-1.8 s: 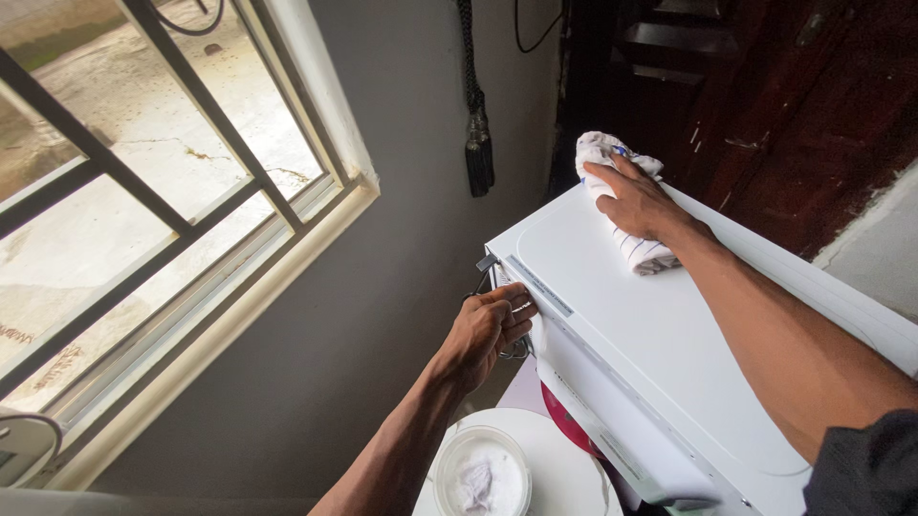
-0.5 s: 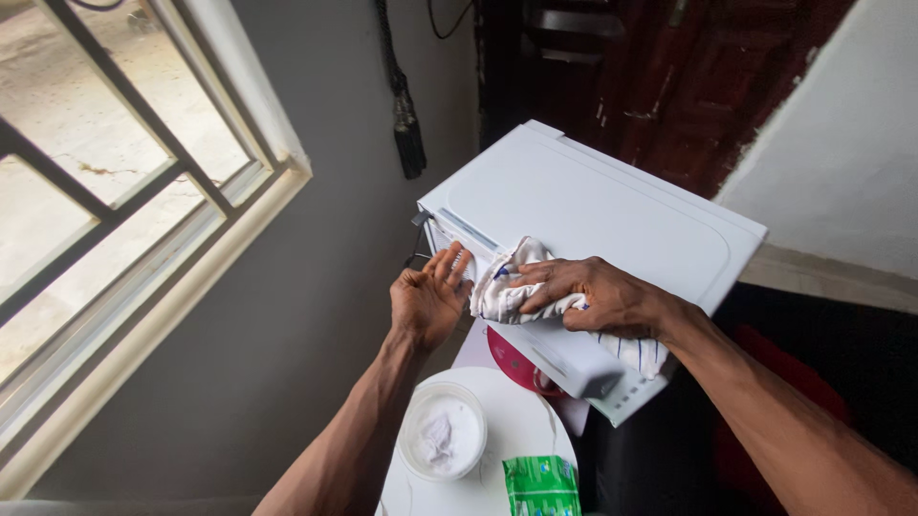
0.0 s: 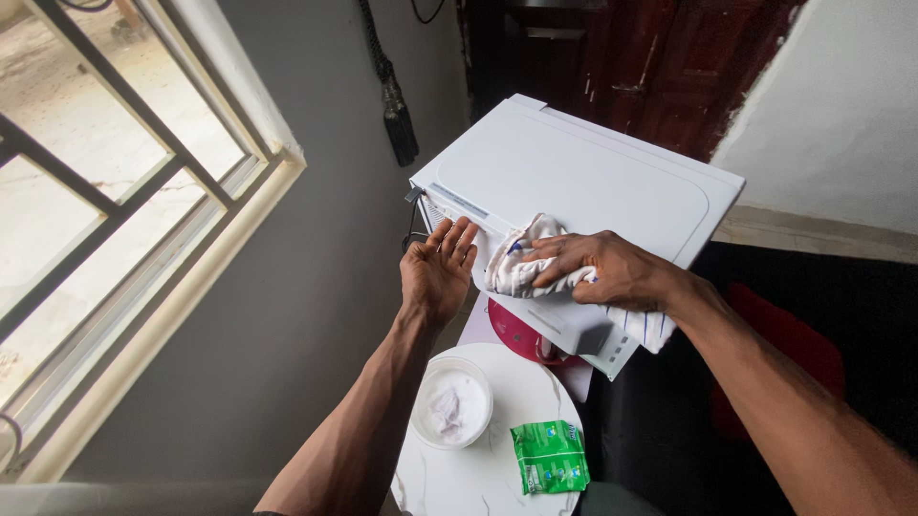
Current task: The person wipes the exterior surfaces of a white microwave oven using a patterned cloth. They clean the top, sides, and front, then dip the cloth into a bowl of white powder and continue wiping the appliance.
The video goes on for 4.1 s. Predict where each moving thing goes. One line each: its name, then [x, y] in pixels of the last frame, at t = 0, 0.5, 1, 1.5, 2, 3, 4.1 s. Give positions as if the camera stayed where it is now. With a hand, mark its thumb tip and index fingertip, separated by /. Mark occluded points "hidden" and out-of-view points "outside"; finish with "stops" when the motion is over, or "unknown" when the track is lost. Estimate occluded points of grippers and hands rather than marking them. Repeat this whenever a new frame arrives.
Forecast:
white cloth with blue stars: [556, 271] [593, 324] [560, 405] [508, 410] [439, 396] [461, 322] [521, 334]
left hand: [437, 248]/[450, 222] [424, 252]/[439, 223] [409, 248]/[430, 222] [415, 314]/[436, 304] [407, 324]/[447, 327] [440, 301]/[442, 307] [494, 318]/[503, 316]
right hand: [591, 300]/[537, 288] [607, 350]/[574, 333] [560, 408]/[549, 369] [517, 409]/[517, 351] [439, 395]/[439, 353] [504, 350]/[497, 349] [583, 357]/[576, 351]

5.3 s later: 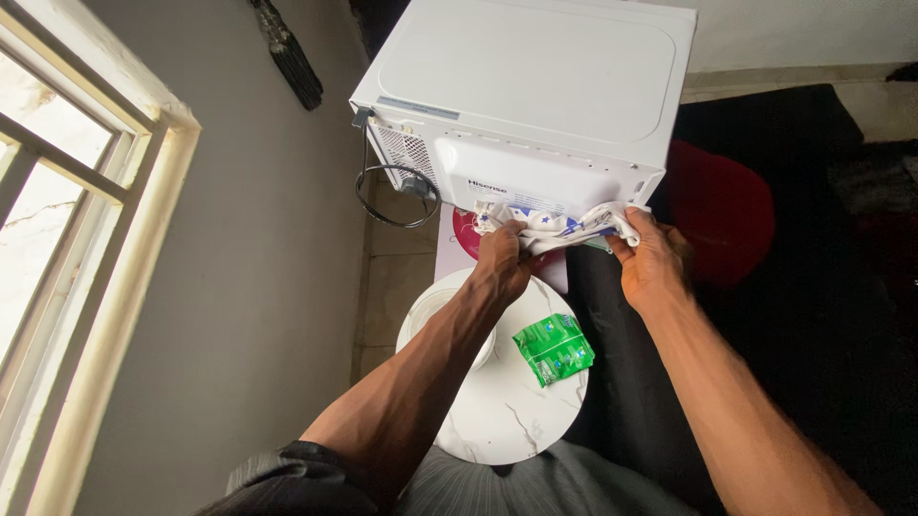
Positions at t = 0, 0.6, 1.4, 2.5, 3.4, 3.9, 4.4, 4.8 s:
white cloth with blue stars: [555, 229] [554, 210] [513, 198] [453, 185] [424, 159] [439, 155] [432, 144] [429, 134]
left hand: [523, 222]/[530, 223] [520, 202]/[529, 207] [480, 203]/[494, 199] [430, 196]/[445, 196] [451, 157]/[415, 160] [468, 141]/[426, 165] [454, 133]/[408, 148] [429, 120]/[412, 143]
right hand: [633, 211]/[643, 217] [644, 187]/[652, 192] [558, 162]/[585, 171] [475, 150]/[497, 156] [452, 136]/[475, 142] [531, 96]/[533, 102] [555, 103]/[554, 104] [563, 106]/[561, 109]

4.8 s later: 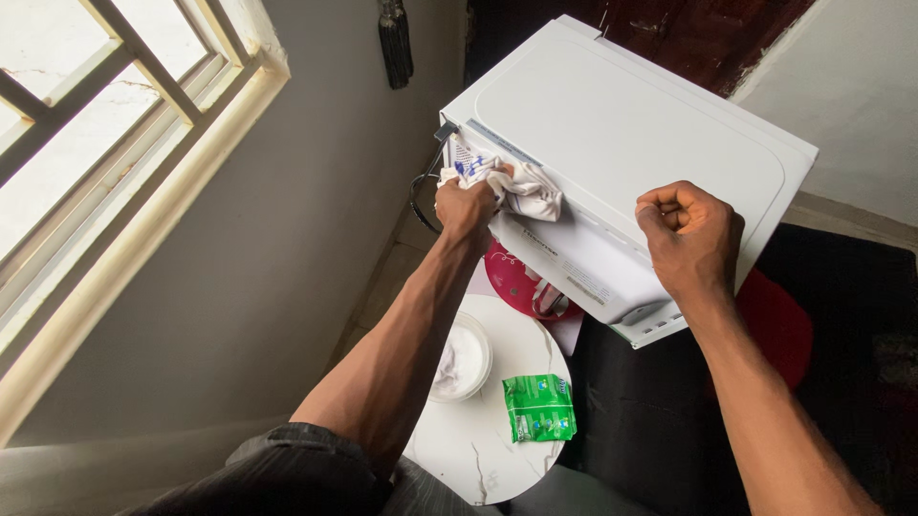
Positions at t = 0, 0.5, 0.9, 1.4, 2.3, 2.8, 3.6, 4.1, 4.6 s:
white cloth with blue stars: [499, 182] [474, 172] [425, 216] [360, 241] [374, 275] [422, 267] [400, 267] [414, 197] [443, 213]
left hand: [505, 171]/[480, 183] [463, 170]/[461, 174] [402, 211]/[414, 206] [341, 254]/[350, 230] [334, 263]/[356, 252] [389, 267]/[403, 264] [361, 269]/[376, 265] [381, 199]/[392, 196] [399, 228]/[412, 228]
right hand: [644, 209]/[641, 211] [648, 215]/[644, 210] [661, 203]/[653, 192] [432, 254]/[428, 257] [426, 291]/[418, 271] [480, 248]/[476, 248] [456, 253]/[448, 250] [485, 182]/[473, 173] [483, 191]/[499, 181]

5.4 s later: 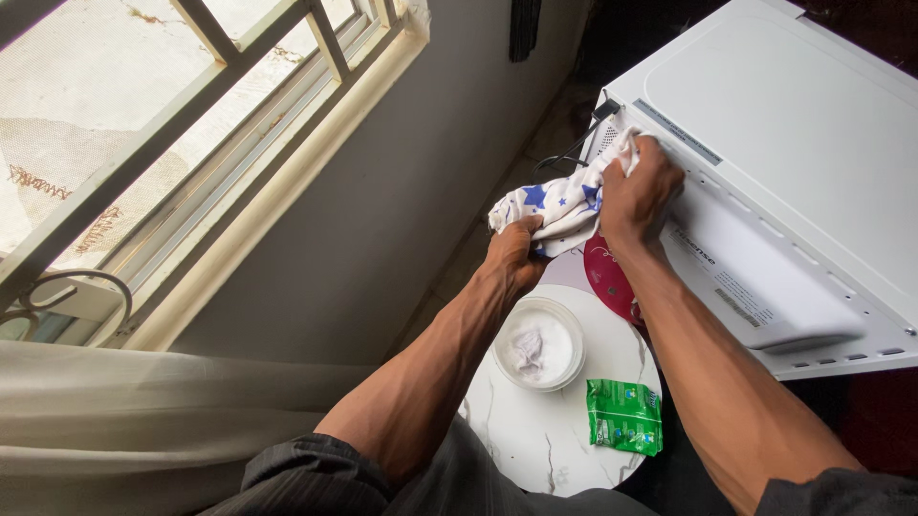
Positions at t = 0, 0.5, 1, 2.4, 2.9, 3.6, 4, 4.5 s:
white cloth with blue stars: [564, 201] [560, 215] [564, 217] [574, 277] [574, 290] [562, 257] [572, 256] [617, 291]
left hand: [536, 216]/[542, 217] [539, 230]/[544, 232] [542, 233]/[548, 237] [558, 280]/[573, 283] [561, 291]/[568, 296] [540, 266]/[544, 267] [545, 255]/[554, 254] [583, 274]/[598, 277]
right hand: [614, 166]/[628, 148] [607, 164]/[608, 155] [603, 164]/[608, 156] [605, 219]/[608, 224] [603, 264]/[608, 262] [615, 231]/[606, 225] [639, 261]/[629, 251] [686, 312]/[675, 298]

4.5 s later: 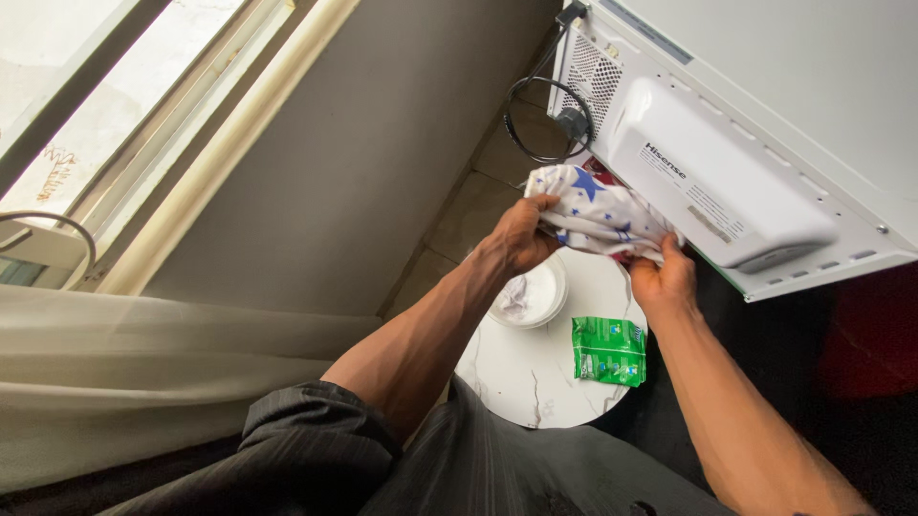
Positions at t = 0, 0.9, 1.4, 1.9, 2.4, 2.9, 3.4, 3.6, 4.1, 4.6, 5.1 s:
white cloth with blue stars: [597, 214] [712, 274] [787, 258] [761, 216] [666, 137] [571, 103] [609, 50] [649, 103] [603, 115] [573, 86] [681, 161]
left hand: [555, 197]/[574, 199] [670, 244]/[692, 253] [726, 212]/[742, 219] [694, 163]/[717, 171] [610, 103]/[627, 105] [511, 93]/[529, 87] [508, 67]/[520, 56] [557, 98]/[571, 86] [538, 129]/[547, 120] [535, 109]/[533, 97] [624, 169]/[629, 150]
right hand: [672, 233]/[662, 219] [813, 311]/[801, 299] [899, 310]/[911, 305] [896, 264]/[917, 263] [778, 177]/[798, 182] [678, 96]/[695, 86] [753, 9]/outside [816, 77]/[787, 40] [690, 120]/[717, 49] [652, 18]/[637, 5] [773, 142]/[772, 95]

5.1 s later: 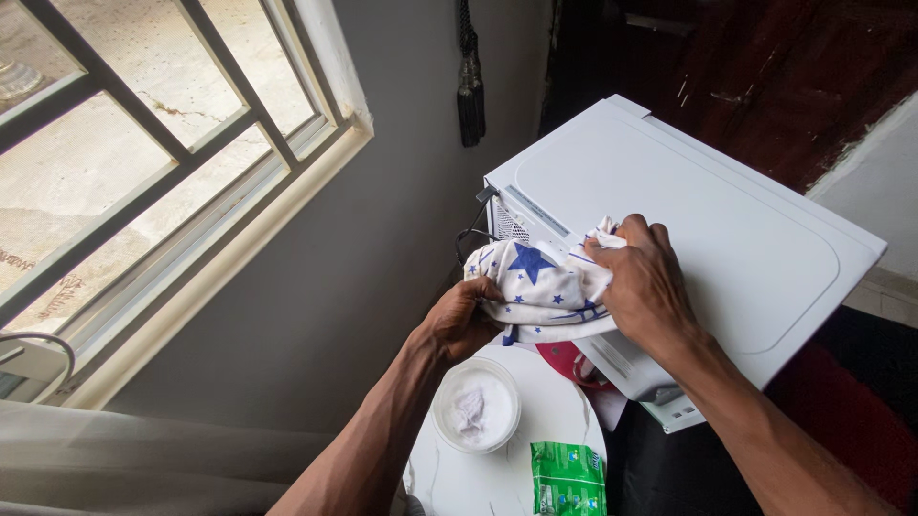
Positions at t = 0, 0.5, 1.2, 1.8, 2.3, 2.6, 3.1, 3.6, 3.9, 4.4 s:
white cloth with blue stars: [541, 290] [484, 259] [481, 258] [576, 320] [654, 378] [706, 396] [712, 337] [607, 243] [572, 211] [579, 203]
left hand: [500, 296]/[507, 282] [450, 275]/[457, 264] [456, 277]/[461, 273] [536, 324]/[549, 309] [598, 372]/[618, 348] [657, 398]/[682, 369] [639, 321]/[647, 315] [556, 201]/[537, 191] [517, 169]/[496, 139] [563, 167]/[522, 149]
right hand: [598, 276]/[591, 244] [527, 222]/[526, 211] [527, 219]/[515, 195] [644, 314]/[618, 275] [733, 383]/[724, 356] [802, 426]/[793, 375] [811, 369]/[821, 337] [629, 292]/[674, 263] [594, 260]/[630, 232] [594, 257]/[639, 229]

